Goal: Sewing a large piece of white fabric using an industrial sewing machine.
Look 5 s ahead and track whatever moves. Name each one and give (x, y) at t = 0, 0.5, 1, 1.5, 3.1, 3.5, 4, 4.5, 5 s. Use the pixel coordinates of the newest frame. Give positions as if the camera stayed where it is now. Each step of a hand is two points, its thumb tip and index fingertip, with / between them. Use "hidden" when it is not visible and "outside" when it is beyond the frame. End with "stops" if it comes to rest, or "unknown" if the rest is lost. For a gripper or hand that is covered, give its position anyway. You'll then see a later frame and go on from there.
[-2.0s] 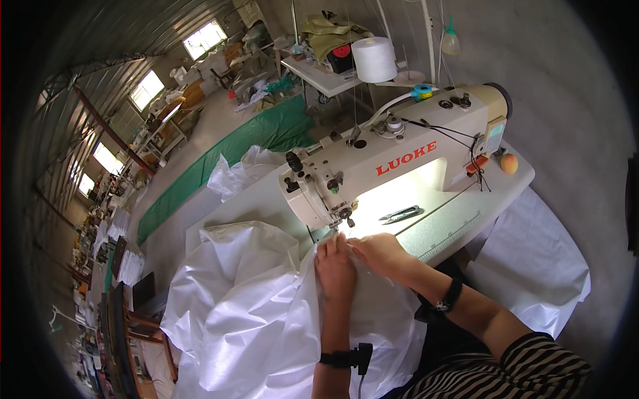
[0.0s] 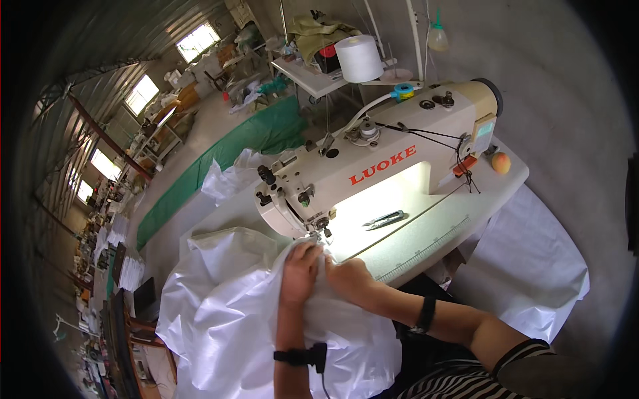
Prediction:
large white fabric with clear liner: (262, 314) (257, 315) (258, 314) (273, 323) (261, 345) (259, 347) (265, 352) (281, 359) (280, 358)
left hand: (316, 261)/(320, 247) (313, 257)/(316, 246) (311, 251)/(311, 241) (313, 314)/(316, 306) (254, 379)/(241, 381) (253, 391)/(240, 386) outside/(282, 397) outside outside
right hand: (340, 273)/(329, 254) (337, 270)/(328, 255) (342, 267)/(333, 252) (379, 295)/(375, 283) (384, 383)/(377, 378) (381, 353)/(375, 340) outside outside (385, 377)/(383, 375)

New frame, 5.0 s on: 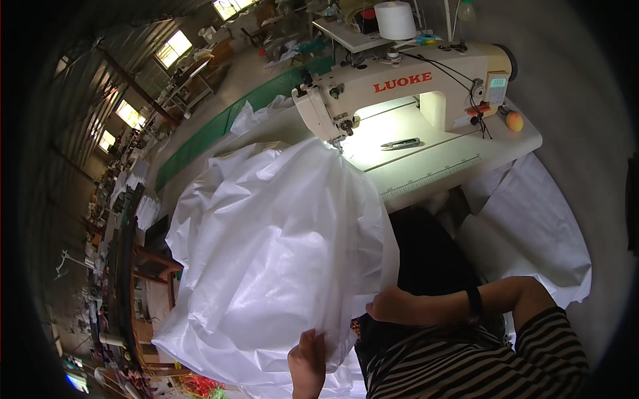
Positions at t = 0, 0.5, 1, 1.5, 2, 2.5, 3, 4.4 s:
large white fabric with clear liner: (280, 264) (280, 263) (276, 257) (272, 231) (258, 217) (269, 216) (254, 200) (262, 230)
left hand: (317, 339)/(315, 332) (369, 339)/(369, 332) (369, 328)/(371, 319) (374, 320)/(379, 312) (361, 244)/(363, 237) (261, 262)/(239, 252) (281, 257)/(289, 250) (223, 295)/(228, 291)
right hand: (380, 310)/(377, 307) (381, 353)/(377, 347) (391, 287)/(381, 286) (366, 227)/(362, 203) (358, 204)/(356, 188) (361, 205)/(353, 183) (370, 234)/(368, 220) (328, 293)/(325, 288)

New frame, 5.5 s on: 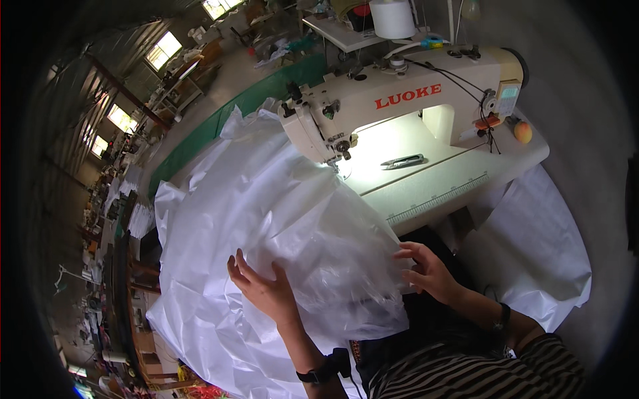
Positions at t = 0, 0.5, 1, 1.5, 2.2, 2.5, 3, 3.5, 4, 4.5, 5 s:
large white fabric with clear liner: (270, 244) (269, 244) (278, 249) (273, 261) (257, 268) (263, 267) (277, 270) (278, 273) (270, 264) (269, 256) (266, 246)
left hand: (270, 269)/(238, 255) (266, 275)/(239, 262) (287, 349)/(285, 339) (300, 326)/(275, 313) (253, 317)/(243, 299) (304, 359)/(304, 352) (367, 356)/(361, 341) (360, 357)/(361, 348) (382, 348)/(384, 341) (391, 347)/(392, 342) (388, 348)/(395, 329)
right hand: (400, 280)/(396, 265) (380, 253)/(373, 241) (412, 331)/(411, 326) (412, 367)/(413, 361) (413, 366)/(417, 357) (403, 377)/(407, 367) (396, 388)/(395, 379) (388, 372)/(369, 364) (400, 313)/(408, 308) (381, 290)/(383, 253) (390, 310)/(382, 276)

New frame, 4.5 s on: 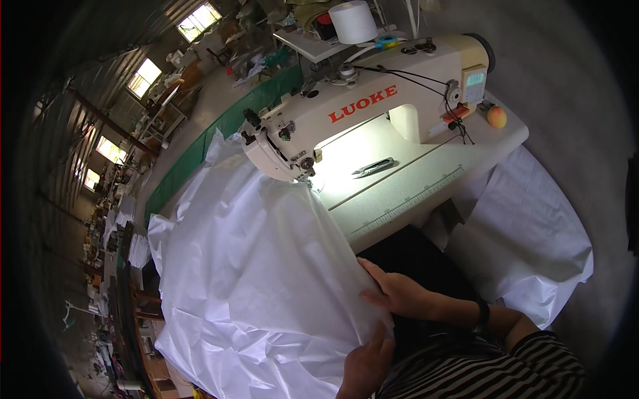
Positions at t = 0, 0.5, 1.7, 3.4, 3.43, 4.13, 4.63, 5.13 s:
large white fabric with clear liner: (255, 274) (251, 265) (235, 254) stops
metal thread snips: (374, 168) (374, 168) (374, 168) (368, 171) (369, 171) (326, 183) (348, 176) (361, 172)
left hand: (384, 350)/(383, 346) (380, 352)/(384, 333) (285, 230)/(271, 212) (308, 231)/(316, 215) (307, 232)/(316, 215) (310, 224)/(319, 203) (310, 223)/(318, 203) (336, 278)/(342, 269)
right hand: (365, 297)/(364, 260) (379, 315)/(367, 282) (328, 220)/(321, 199) (365, 174)/(364, 166) (369, 174)/(370, 165) (333, 185)/(334, 182) (353, 186)/(353, 174) (356, 275)/(357, 268)

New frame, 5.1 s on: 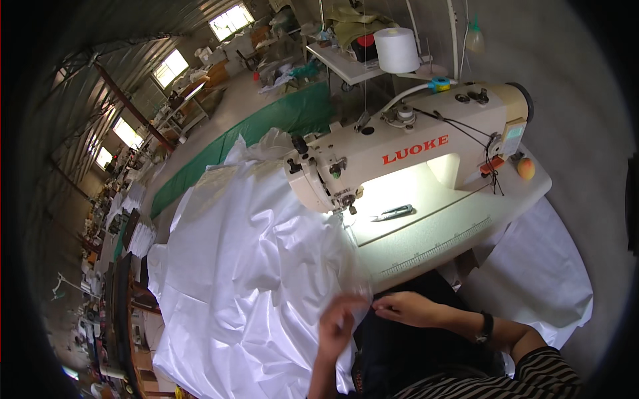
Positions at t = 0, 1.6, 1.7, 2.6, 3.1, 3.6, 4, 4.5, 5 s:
large white fabric with clear liner: (255, 274) (215, 291) (213, 292) (246, 306) (276, 304) (287, 306) (285, 309) (280, 314) (288, 321)
left hand: (359, 314)/(367, 306) (276, 344)/(275, 330) (278, 346)/(277, 331) (301, 358)/(306, 343) (322, 357)/(332, 341) (327, 354)/(341, 336) (355, 337)/(364, 311) (363, 364)/(375, 344) (239, 318)/(232, 311)
right hand: (376, 311)/(376, 303) (263, 286)/(261, 276) (269, 290)/(267, 280) (328, 352)/(323, 340) (424, 361)/(413, 345) (432, 382)/(429, 386) (364, 225)/(367, 224) (382, 290)/(396, 277) (422, 319)/(425, 314)

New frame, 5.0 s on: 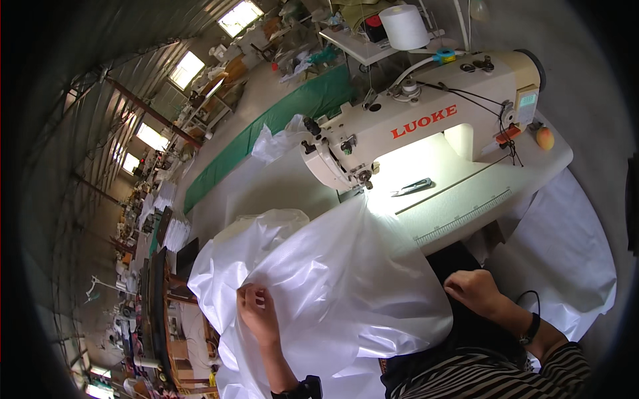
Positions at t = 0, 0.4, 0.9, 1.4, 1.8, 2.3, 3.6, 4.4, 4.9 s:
large white fabric with clear liner: (315, 294) (311, 299) (306, 296) (302, 296) (304, 296) (309, 300) (317, 298) (320, 289) (310, 292)
left hand: (269, 293)/(262, 287) (293, 310)/(289, 303) (282, 307)/(279, 300) (306, 321)/(295, 297) (284, 318)/(284, 315) (310, 332)/(309, 324) (355, 328)/(352, 326) (323, 328)/(319, 332) (324, 332)/(320, 332)
right hand: (446, 294)/(449, 289) (356, 333)/(356, 332) (370, 312)/(370, 305) (344, 291)/(340, 284) (411, 322)/(411, 313) (386, 344)/(378, 337) (420, 312)/(423, 309) (435, 274)/(426, 278) (452, 315)/(452, 318)

